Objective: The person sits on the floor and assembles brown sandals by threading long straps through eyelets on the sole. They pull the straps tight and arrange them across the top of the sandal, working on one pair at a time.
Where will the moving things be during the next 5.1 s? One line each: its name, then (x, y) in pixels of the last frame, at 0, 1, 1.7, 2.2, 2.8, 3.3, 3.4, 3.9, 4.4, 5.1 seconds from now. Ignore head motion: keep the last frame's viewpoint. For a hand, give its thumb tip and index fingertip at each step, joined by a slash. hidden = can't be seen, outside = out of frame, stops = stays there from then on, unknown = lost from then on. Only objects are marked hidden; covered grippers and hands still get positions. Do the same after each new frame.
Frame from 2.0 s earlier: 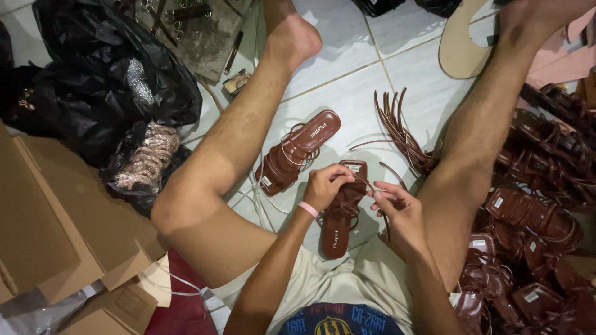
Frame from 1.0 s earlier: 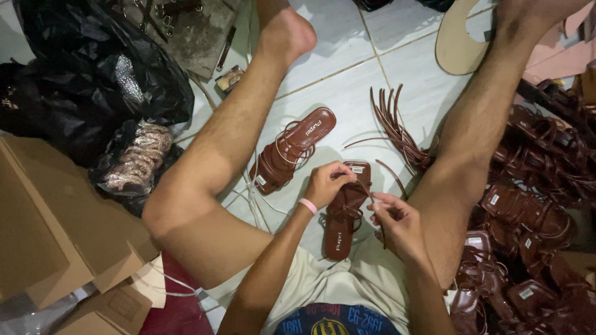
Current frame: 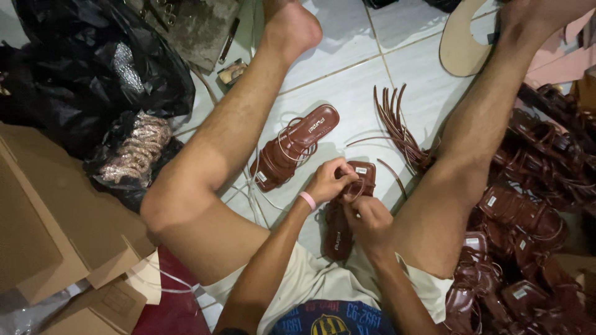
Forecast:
brown strappy sandal: (346, 208) (347, 208) (369, 172) (369, 173) (369, 173) (355, 167) (352, 173) (350, 197) (336, 197) (334, 199)
long thin brown strap: (361, 188) (384, 163) (345, 158) (346, 169) (345, 172) (345, 160) (347, 159) (346, 174) (366, 183) (365, 173)
left hand: (356, 177)/(348, 174) (350, 174)/(342, 172) (338, 164)/(331, 167) (342, 165)/(333, 169) (340, 167)/(334, 171) (336, 162)/(334, 163) (335, 163)/(332, 162) (339, 171)/(338, 171) (330, 163)/(331, 162) (330, 164)/(331, 164)
right hand: (346, 200)/(353, 204) (395, 181)/(393, 175) (351, 187)/(354, 181) (341, 185)/(348, 193) (341, 185)/(344, 181) (352, 172)/(357, 159) (355, 172)/(356, 159) (351, 176)/(351, 177) (402, 195)/(399, 198) (357, 178)/(351, 169)

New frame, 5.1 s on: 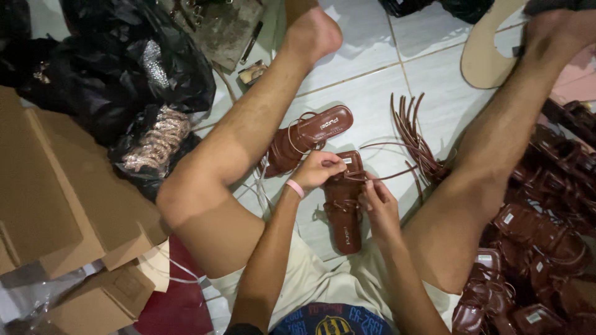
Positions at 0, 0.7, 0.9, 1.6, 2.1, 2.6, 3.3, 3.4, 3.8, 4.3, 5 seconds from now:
long thin brown strap: (378, 179) (377, 200) (379, 196) (378, 192) (377, 188) (379, 189) (366, 198) (363, 196) (371, 194) (371, 192) (372, 184)
left hand: (343, 168)/(345, 168) (347, 173)/(344, 172) (343, 191)/(345, 166) (345, 182)/(347, 172) (344, 180)/(348, 171) (342, 183)/(348, 169) (341, 181)/(344, 170) (341, 182)/(344, 168) (342, 179)/(345, 170) (336, 174)/(334, 157) (342, 185)/(338, 163)
right hand: (369, 183)/(364, 174) (366, 197)/(363, 192) (365, 194)/(364, 186) (359, 191)/(357, 173) (359, 192)/(356, 173) (355, 190)/(361, 171) (362, 198)/(359, 191) (357, 199)/(359, 186) (357, 191)/(353, 170) (352, 189)/(355, 173) (369, 183)/(370, 170)

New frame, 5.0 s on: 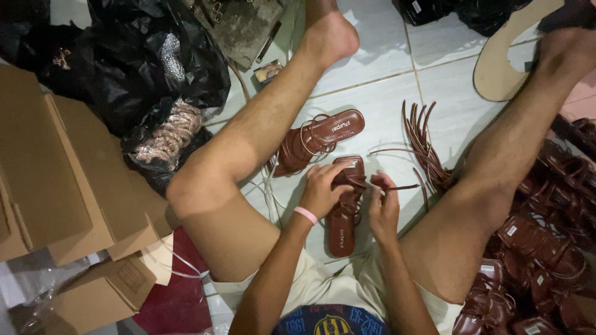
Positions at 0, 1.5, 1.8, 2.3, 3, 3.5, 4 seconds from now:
long thin brown strap: (380, 187) (362, 184) (354, 178) (345, 175) (351, 187) stops
left hand: (350, 187)/(348, 164) (355, 186)/(356, 175) (347, 178)/(353, 170) (332, 168)/(331, 163) (347, 201)/(350, 199) (342, 184)/(342, 182) (346, 185)/(346, 181)
right hand: (377, 187)/(378, 173) (365, 183)/(366, 176) (355, 190)/(361, 171) (354, 186)/(359, 172) (352, 188)/(356, 172) (352, 188)/(355, 174) (349, 192)/(353, 175)

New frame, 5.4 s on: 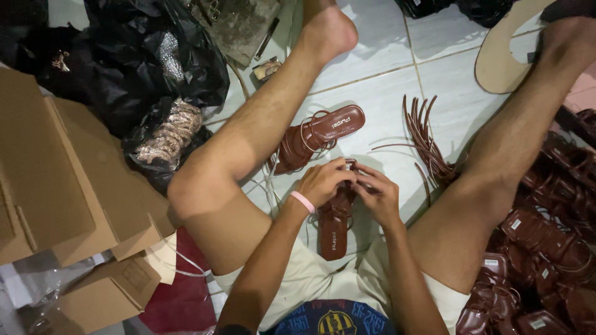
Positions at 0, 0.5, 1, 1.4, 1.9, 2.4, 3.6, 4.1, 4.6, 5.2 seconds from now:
long thin brown strap: (353, 181) (356, 182) (347, 181) (348, 182) (348, 183) (344, 182) (339, 184) (338, 180) (337, 183) (349, 187)
left hand: (340, 181)/(353, 180) (339, 185)/(356, 174) (344, 189)/(346, 176) (341, 190)/(345, 177) (342, 190)/(340, 176) (342, 191)/(342, 176) (341, 184)/(336, 176) (338, 175)/(334, 176) (337, 176)/(333, 178) (344, 187)/(348, 178)
right hand: (354, 185)/(353, 173) (355, 182)/(354, 172) (355, 183)/(352, 176) (356, 181)/(354, 177) (354, 186)/(354, 178) (350, 186)/(350, 178) (337, 192)/(343, 176) (338, 185)/(343, 176) (339, 190)/(344, 182) (355, 195)/(354, 186)

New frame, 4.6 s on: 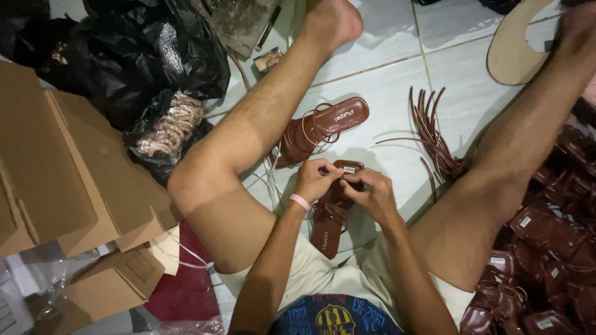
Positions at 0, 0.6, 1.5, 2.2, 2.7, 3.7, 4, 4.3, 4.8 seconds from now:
long thin brown strap: (342, 178) (354, 182) (357, 184) (356, 181) (356, 180) (352, 184) (352, 184) (346, 181) (338, 181)
left hand: (342, 170)/(337, 173) (349, 182)/(352, 173) (339, 193)/(348, 171) (353, 187)/(352, 176) (352, 186)/(352, 177) (346, 186)/(345, 177) (345, 191)/(349, 175) (342, 177)/(340, 171) (335, 173)/(331, 174)
right hand: (343, 185)/(348, 177) (360, 190)/(358, 181) (370, 192)/(363, 177) (362, 182)/(357, 175) (361, 179)/(359, 175) (358, 186)/(355, 179) (358, 194)/(361, 180) (346, 195)/(354, 178) (342, 189)/(343, 179)

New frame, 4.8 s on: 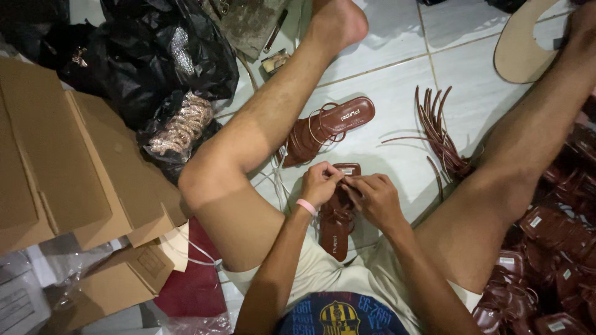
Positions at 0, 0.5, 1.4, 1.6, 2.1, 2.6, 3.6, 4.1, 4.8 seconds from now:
left hand: (341, 174)/(337, 175) (346, 192)/(347, 175) (339, 189)/(343, 168) (338, 191)/(348, 168) (339, 194)/(351, 168) (347, 190)/(349, 168) (344, 191)/(345, 172) (336, 193)/(345, 170) (333, 192)/(340, 168)
right hand: (347, 189)/(348, 179) (362, 194)/(357, 183) (371, 197)/(365, 181) (370, 194)/(356, 174) (362, 184)/(356, 175) (361, 183)/(355, 175) (354, 184)/(351, 180) (352, 190)/(349, 176) (360, 186)/(360, 174)

